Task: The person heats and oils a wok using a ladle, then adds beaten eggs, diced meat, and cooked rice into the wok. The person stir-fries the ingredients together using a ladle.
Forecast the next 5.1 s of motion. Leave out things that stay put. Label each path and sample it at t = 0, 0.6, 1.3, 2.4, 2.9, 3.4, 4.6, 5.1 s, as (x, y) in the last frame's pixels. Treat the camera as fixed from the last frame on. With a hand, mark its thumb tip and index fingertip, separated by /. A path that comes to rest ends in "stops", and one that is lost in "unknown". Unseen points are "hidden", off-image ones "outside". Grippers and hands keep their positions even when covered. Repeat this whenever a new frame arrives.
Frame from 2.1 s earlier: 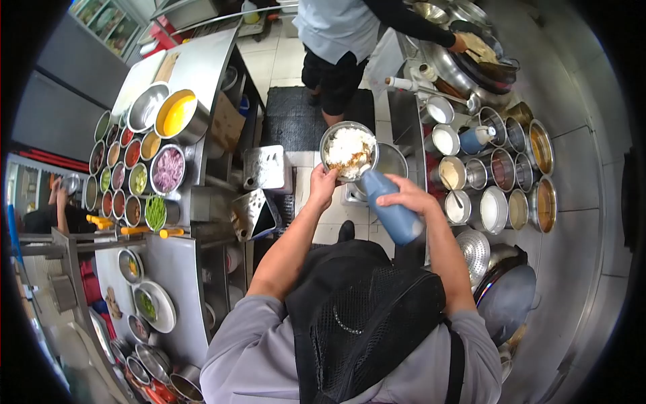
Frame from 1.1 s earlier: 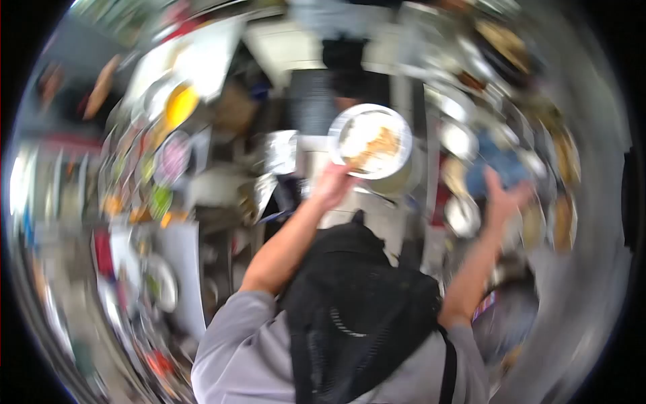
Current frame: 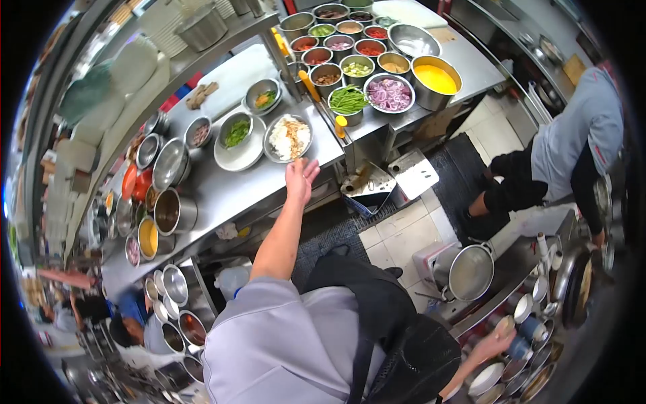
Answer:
white cloth: hidden hidden outside (403, 377) outside outside (399, 387) (402, 385)
left hand: (300, 158)/(299, 156) (370, 232)/(376, 225) outside (401, 379)/(411, 374) outside outside (410, 396)/(408, 394) (417, 390)/(408, 393)
right hand: (502, 323)/(512, 324) (371, 303)/(380, 297) outside outside/(288, 402) outside outside outside/(288, 401) (298, 397)/outside

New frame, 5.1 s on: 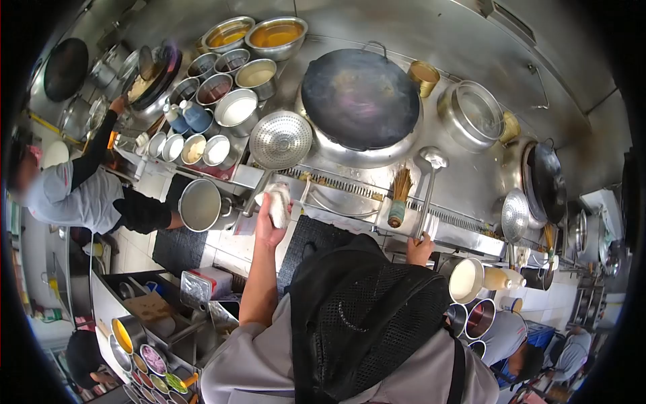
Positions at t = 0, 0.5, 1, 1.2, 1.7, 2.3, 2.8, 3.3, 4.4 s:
white cloth: (277, 205) (280, 194) (303, 194) (319, 194) (324, 200) (334, 201) (356, 160) (297, 153) (263, 190)
long steel ladle: (427, 197) (424, 197) (426, 197) (427, 198) (428, 199) (449, 192) (370, 138) (319, 171) (388, 106)
left hand: (264, 191)/(281, 186) (267, 178)/(286, 173) (287, 174)/(308, 167) (299, 173)/(327, 170) (316, 180)/(332, 177) (327, 180)/(340, 183) (329, 139)/(349, 122) (284, 137)/(297, 134) (262, 179)/(261, 173)
right hand: (411, 236)/(424, 230) (408, 238)/(423, 232) (405, 242)/(426, 233) (403, 243)/(426, 231) (405, 243)/(422, 231) (425, 241)/(428, 242) (397, 218)/(405, 214) (364, 246)/(372, 239) (364, 187)/(371, 190)

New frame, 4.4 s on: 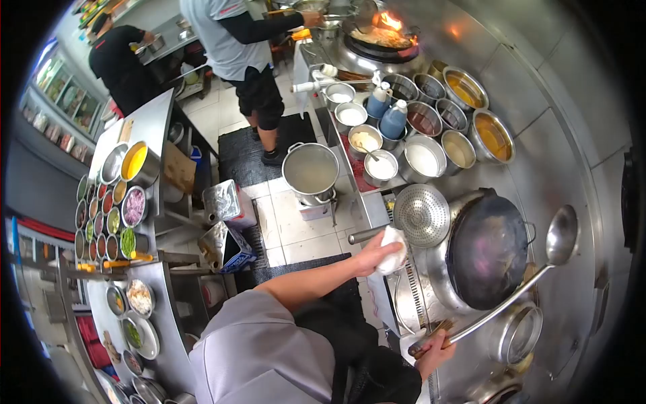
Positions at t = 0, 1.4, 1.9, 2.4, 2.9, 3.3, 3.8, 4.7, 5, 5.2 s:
white cloth: (392, 249) (443, 283) (448, 281) (449, 284) (451, 283) (448, 282) (447, 284) (355, 272) (320, 257) (305, 238)
long steel ladle: (510, 301) (521, 297) (528, 261) (502, 159) (498, 146) (512, 161) (534, 249) (479, 326) (484, 305) (504, 264)
left hand: (401, 242)/(400, 233) (453, 262)/(453, 274) (458, 278)/(453, 274) (459, 277)/(458, 279) (462, 275)/(457, 278) (458, 274)/(458, 276) (456, 274)/(452, 276) (361, 260)/(370, 261) (327, 245)/(338, 244) (310, 225)/(317, 226)
right hand: (444, 327)/(443, 332) (469, 328)/(467, 330) (490, 290)/(492, 289) (493, 170)/(493, 174) (501, 150)/(501, 155) (516, 165)/(512, 167) (541, 257)/(533, 251) (454, 362)/(465, 355) (454, 330)/(464, 328) (477, 276)/(478, 279)

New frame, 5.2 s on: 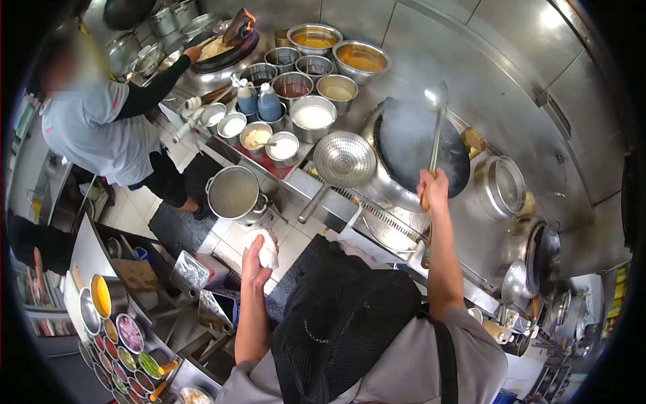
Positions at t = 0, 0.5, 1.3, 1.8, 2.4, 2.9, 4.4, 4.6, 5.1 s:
white cloth: (264, 247) (247, 246) (244, 242) (251, 249) (275, 271) (318, 268) (342, 236) (346, 232) (388, 207)
long steel ladle: (436, 144) (364, 66) (377, 51) (431, 103) (432, 180) (461, 198) (449, 185) (458, 197) (457, 182)
left hand: (260, 234)/(266, 231) (240, 233)/(242, 231) (239, 230)/(236, 228) (249, 234)/(249, 233) (271, 257)/(270, 254) (316, 258)/(316, 251) (327, 221)/(346, 218) (329, 219)/(348, 216) (378, 189)/(390, 192)
right hand: (422, 169)/(426, 171) (354, 72)/(356, 74) (385, 46)/(389, 51) (447, 103)/(429, 103) (442, 194)/(447, 202) (461, 236)/(463, 230) (444, 211)/(446, 200) (453, 239)/(460, 224) (463, 202)/(457, 194)

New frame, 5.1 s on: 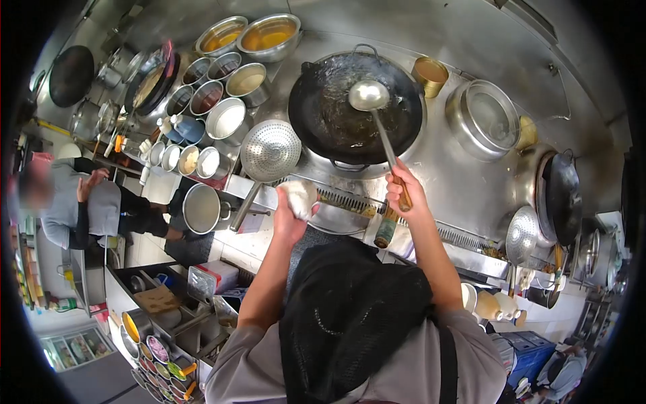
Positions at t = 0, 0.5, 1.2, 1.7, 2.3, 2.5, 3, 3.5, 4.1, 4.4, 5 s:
white cloth: (300, 198) (341, 168) (342, 168) (345, 168) (348, 170) (348, 170) (348, 170) (347, 174) (283, 115) (254, 85) (232, 56)
long steel ladle: (385, 141) (364, 140) (382, 139) (368, 139) (370, 137) (398, 147) (375, 131) (415, 151) (300, 22) (238, 3) outside
large black wok: (355, 108) (355, 108) (355, 108) (356, 108) (354, 109) (354, 108) (353, 109) (356, 111) (300, 63) (252, 45) (221, 15)
left hand: (278, 185)/(301, 179) (338, 151)/(345, 155) (343, 156)/(343, 154) (345, 157)/(345, 156) (347, 159)/(347, 157) (347, 159)/(348, 157) (347, 158)/(348, 157) (348, 163)/(347, 159) (283, 106)/(282, 104) (248, 76)/(246, 76) (235, 51)/(218, 50)
right hand: (397, 166)/(392, 156) (389, 160)/(379, 154) (393, 161)/(387, 150) (394, 158)/(385, 151) (394, 157)/(385, 146) (405, 175)/(406, 159) (385, 169)/(388, 144) (432, 224)/(434, 196) (327, 56)/(318, 32) (262, 12)/(252, 2) outside

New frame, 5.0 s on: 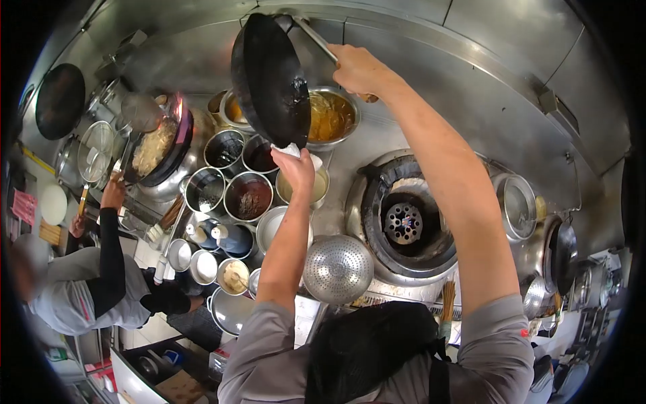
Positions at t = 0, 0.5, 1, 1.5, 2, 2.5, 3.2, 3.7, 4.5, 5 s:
white cloth: (298, 156) (297, 145) (294, 139) (371, 253) (398, 286) (398, 287) (398, 287) (398, 288) (354, 318) (340, 318)
long steel ladle: (323, 44) (400, 71) (423, 80) (378, 114) (345, 161) (352, 157) (363, 157) (365, 156) (469, 255) (473, 294)
large black wok: (271, 81) (311, 70) (334, 65) (394, 169) (417, 222) (418, 223) (421, 225) (423, 226) (433, 243) (433, 243)
left hand: (303, 149)/(277, 143) (310, 146)/(283, 128) (307, 141)/(280, 119) (372, 242)/(371, 235) (401, 277)/(403, 274) (404, 278)/(400, 272) (404, 277)/(401, 274) (403, 276)/(399, 274) (354, 313)/(341, 309) (344, 321)/(335, 310)
right hand: (345, 71)/(327, 45) (407, 104)/(409, 70) (427, 124)/(431, 91) (381, 163)/(393, 133) (350, 192)/(359, 171) (357, 175)/(358, 164) (370, 178)/(371, 163) (369, 184)/(372, 167) (478, 283)/(476, 263) (479, 328)/(483, 307)

